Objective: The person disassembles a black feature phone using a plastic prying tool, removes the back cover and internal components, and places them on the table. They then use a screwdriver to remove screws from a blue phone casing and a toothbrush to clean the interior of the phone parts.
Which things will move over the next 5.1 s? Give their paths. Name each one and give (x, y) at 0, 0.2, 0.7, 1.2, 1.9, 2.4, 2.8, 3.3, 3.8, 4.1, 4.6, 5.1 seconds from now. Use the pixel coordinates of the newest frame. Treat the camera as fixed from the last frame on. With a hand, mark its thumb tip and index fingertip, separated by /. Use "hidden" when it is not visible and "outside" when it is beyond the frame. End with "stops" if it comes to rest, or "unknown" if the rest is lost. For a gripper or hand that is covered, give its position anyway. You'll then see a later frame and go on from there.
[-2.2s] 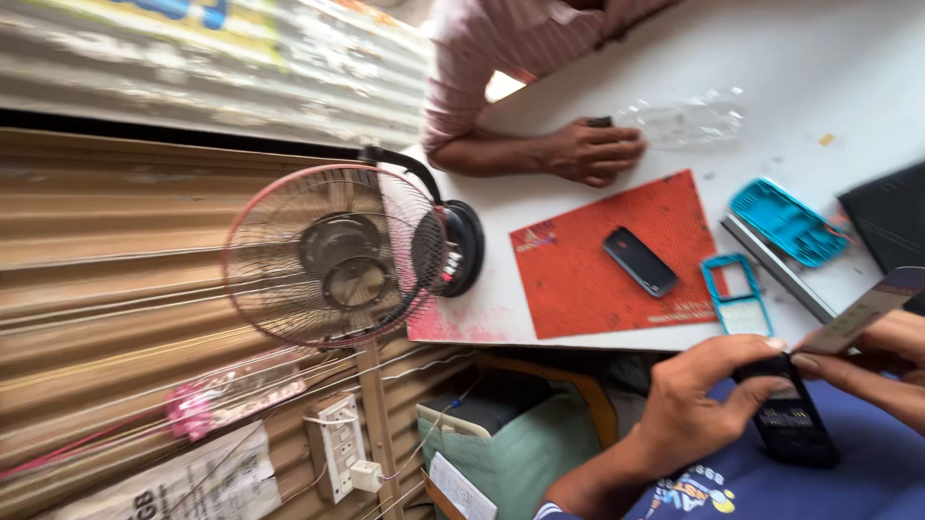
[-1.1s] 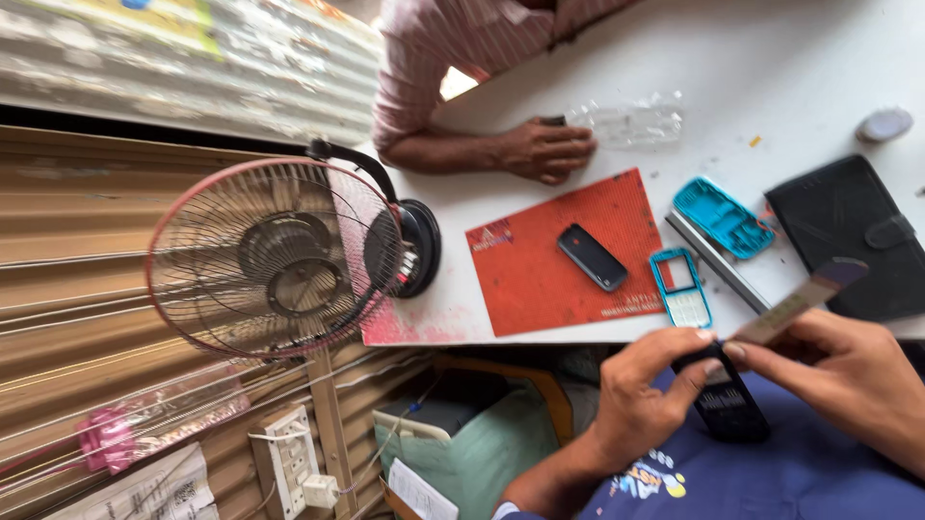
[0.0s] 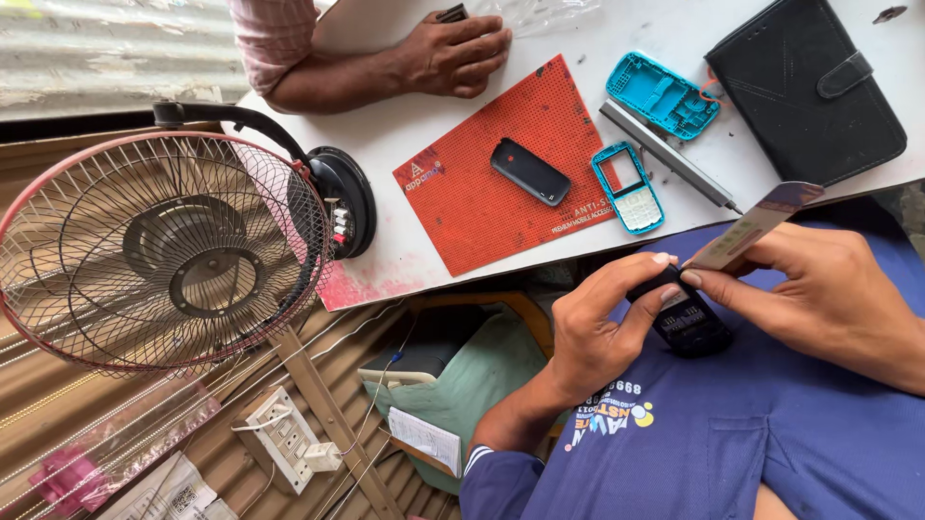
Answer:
flat prying tool: (750, 227) (751, 229) (749, 214) (754, 239) (741, 255) (735, 229) (747, 244) (751, 226) (736, 264) (748, 245) (742, 251) (726, 248)
left hand: (672, 291)/(663, 259) (673, 296)/(665, 260) (671, 297)/(661, 256) (668, 301)/(660, 265) (666, 305)/(661, 261) (666, 299)/(660, 260) (665, 297)/(660, 264) (657, 294)/(650, 258) (664, 292)/(655, 258) (658, 298)/(653, 264) (652, 286)/(641, 251) (656, 287)/(644, 251)
right hand: (701, 284)/(696, 258) (706, 288)/(697, 258) (712, 288)/(697, 266) (706, 294)/(688, 280) (717, 295)/(697, 281) (712, 292)/(694, 270) (721, 300)/(705, 275) (714, 292)/(700, 270) (702, 307)/(705, 278) (708, 299)/(697, 284) (707, 297)/(698, 266) (713, 292)/(698, 277)

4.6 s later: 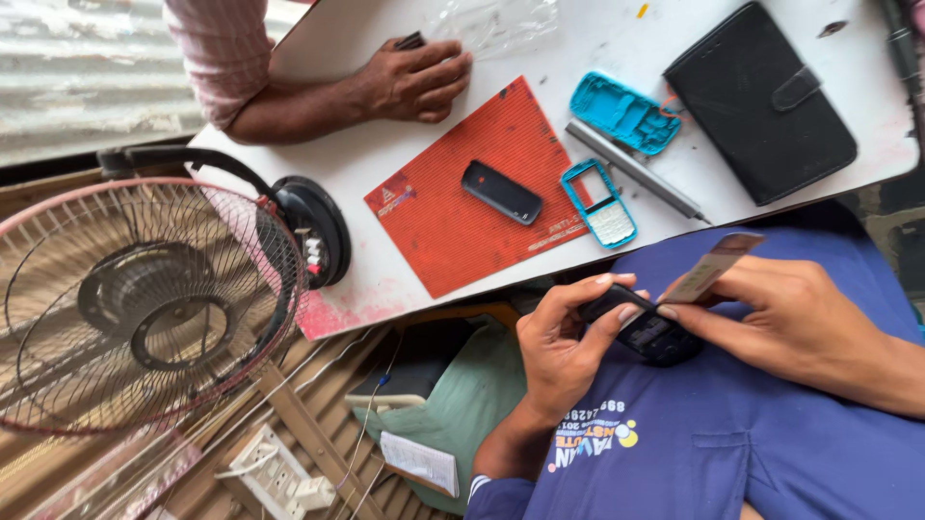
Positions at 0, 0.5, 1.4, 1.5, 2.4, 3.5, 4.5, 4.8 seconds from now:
black feature phone body with circuit board: (645, 325) (647, 323) (645, 325) (645, 324) (635, 327) (590, 266) (665, 292) (636, 310)
flat prying tool: (707, 270) (693, 267) (689, 258) (686, 251) (726, 313) (818, 213) (796, 171) (789, 263)
left hand: (624, 313)/(610, 280) (629, 314)/(613, 280) (626, 317)/(612, 286) (619, 313)/(605, 284) (628, 323)/(613, 297) (556, 275)/(524, 232) (651, 323)/(644, 233) (653, 344)/(653, 278)
right hand: (680, 318)/(668, 287) (686, 312)/(669, 297) (672, 319)/(660, 313) (673, 314)/(654, 302) (679, 331)/(672, 308) (734, 253)/(720, 243) (723, 218)/(713, 209) (715, 282)/(696, 263)

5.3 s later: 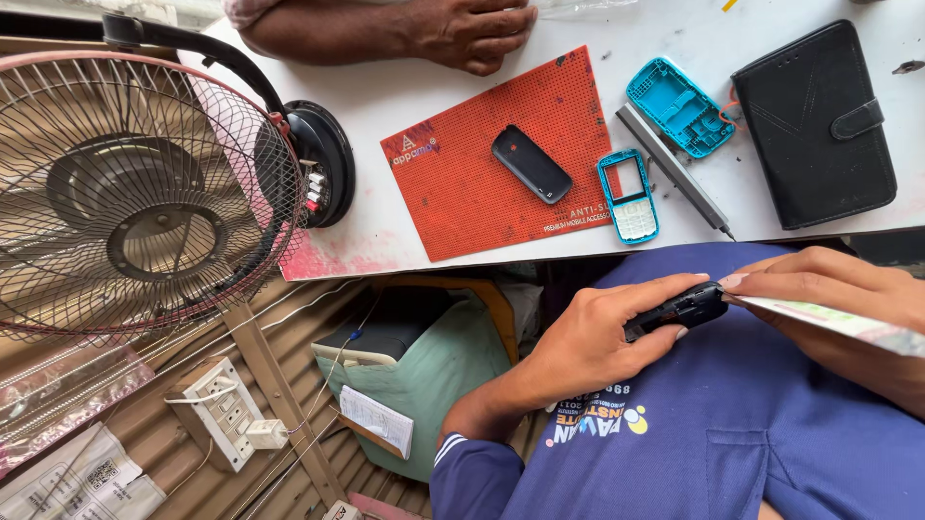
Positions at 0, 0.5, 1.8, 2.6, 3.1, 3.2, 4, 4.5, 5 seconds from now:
black feature phone body with circuit board: (676, 311) (669, 316) (685, 328) (686, 327) (694, 334) (692, 329) (699, 327) (701, 332) (704, 318)
flat prying tool: (830, 322) (788, 349) (808, 358) (761, 374) (747, 319) (742, 311) (831, 351) (836, 318) (837, 369)
left hand: (679, 337)/(702, 274) (675, 341)/(691, 283) (673, 331)/(707, 310) (670, 331)/(701, 312) (679, 337)/(699, 328) (681, 333)/(702, 319) (678, 329)/(713, 318) (679, 332)/(706, 322) (679, 327)/(713, 302)
right hand: (754, 311)/(733, 279) (772, 340)/(721, 287) (778, 351)/(728, 312) (755, 355)/(710, 320) (742, 343)/(718, 335) (741, 340)/(717, 332) (776, 353)/(743, 321) (763, 340)/(739, 328) (794, 354)/(738, 311)

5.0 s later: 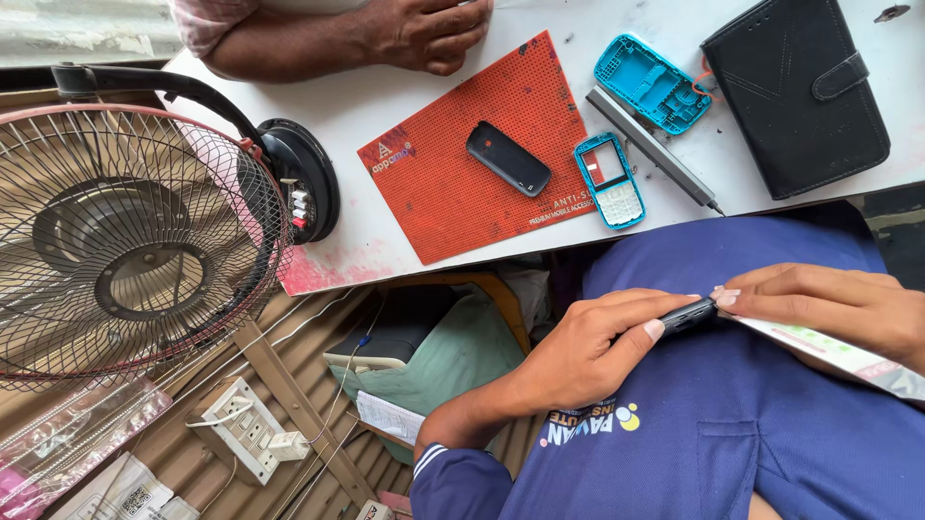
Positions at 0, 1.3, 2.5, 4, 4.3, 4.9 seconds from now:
black feature phone body with circuit board: (679, 316) (678, 323) (680, 256) (595, 222) (587, 204) (623, 170)
flat prying tool: (827, 354) (825, 273) (882, 211) (732, 148) (714, 162) (714, 162)
black inner phone frame: hidden hidden hidden (564, 253) (535, 254) (534, 246)
left hand: (655, 328)/(688, 298) (646, 322)/(676, 308) (726, 271)/(680, 196) (611, 229)/(570, 157) (571, 219)/(539, 148) (539, 200)/(555, 137)
right hand: (782, 340)/(722, 300) (752, 314)/(734, 306) (746, 240)/(746, 214) (742, 198)/(762, 188) (723, 188)/(752, 172) (660, 180)/(645, 147)

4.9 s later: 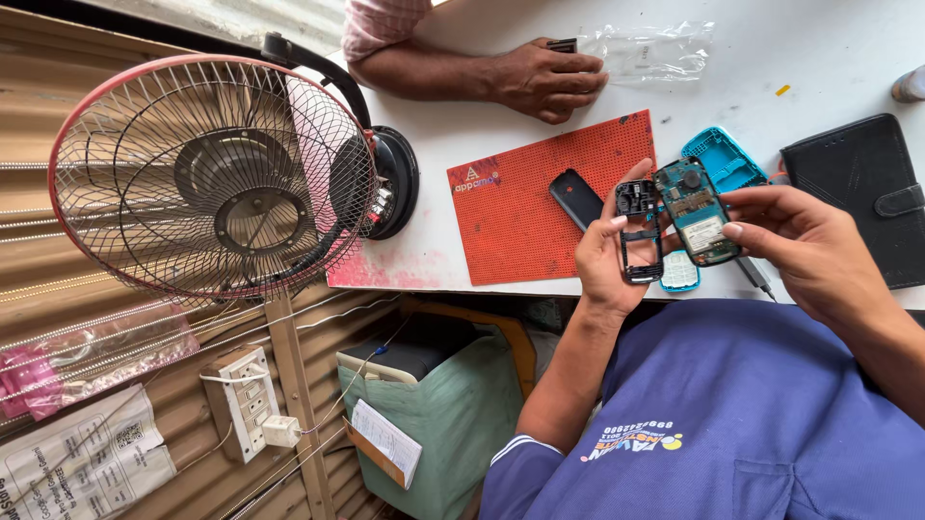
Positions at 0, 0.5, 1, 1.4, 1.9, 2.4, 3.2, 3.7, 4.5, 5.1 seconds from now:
black feature phone body with circuit board: (698, 212) (723, 211) (720, 212) (716, 220) (735, 210) (791, 220) (819, 230) (860, 204) (860, 190) (860, 190)
black inner phone frame: (639, 231) (642, 189) (628, 168) stops
blue phone back casing: (727, 162) (727, 162) (727, 162) (727, 162) (727, 162) (727, 162) (733, 183) (717, 149) (725, 150) (733, 191)
small black phone component: hidden hidden hidden (697, 187) (570, 197) (595, 206) hidden hidden (842, 211) (874, 199)
left hand: (621, 218)/(647, 171) (619, 182)/(615, 142) (703, 210)/(681, 178) (713, 208)/(695, 185) (581, 196)/(572, 195) (604, 209)/(596, 207) (723, 187)/(723, 173) (710, 157)/(702, 150) (709, 165)/(728, 111) (754, 194)/(741, 149)
right hand: (732, 226)/(721, 198) (758, 227)/(754, 196) (759, 233)/(755, 200) (748, 242)/(744, 209) (770, 233)/(770, 200) (819, 237)/(834, 219) (853, 249)/(865, 229) (875, 216)/(896, 200) (863, 219)/(862, 194) (894, 212)/(887, 189)

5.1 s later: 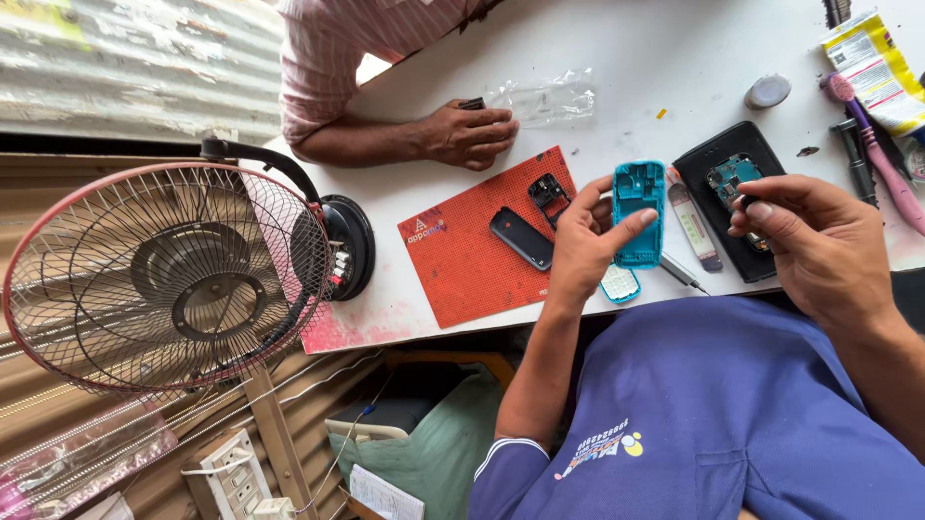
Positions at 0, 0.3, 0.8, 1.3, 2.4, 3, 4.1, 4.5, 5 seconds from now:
blue phone back casing: (637, 214) (624, 223) (626, 180) (618, 182) (618, 182) (618, 182) (640, 184) (654, 256) (651, 270)
small black phone component: (746, 205) (742, 232) (755, 220) (673, 226) (624, 217) hidden (705, 197) (655, 226) hidden
pink and purple toothbrush: (876, 150) (876, 150) (876, 150) (876, 150) (762, 174) (780, 154) stops
left hand: (649, 216)/(635, 178) (638, 219)/(608, 183) (641, 178)/(599, 138) (666, 234)/(677, 218) (611, 211)/(628, 198) (677, 244)/(670, 223) (639, 183)/(617, 163) (654, 246)/(629, 201) (651, 262)/(637, 226)
right hand: (763, 214)/(753, 195) (770, 238)/(769, 225) (776, 228)/(781, 228) (782, 209)/(785, 197) (820, 230)/(800, 199) (762, 226)/(754, 206) (726, 206)/(727, 192) (677, 238)/(670, 216) (670, 251)/(660, 235)

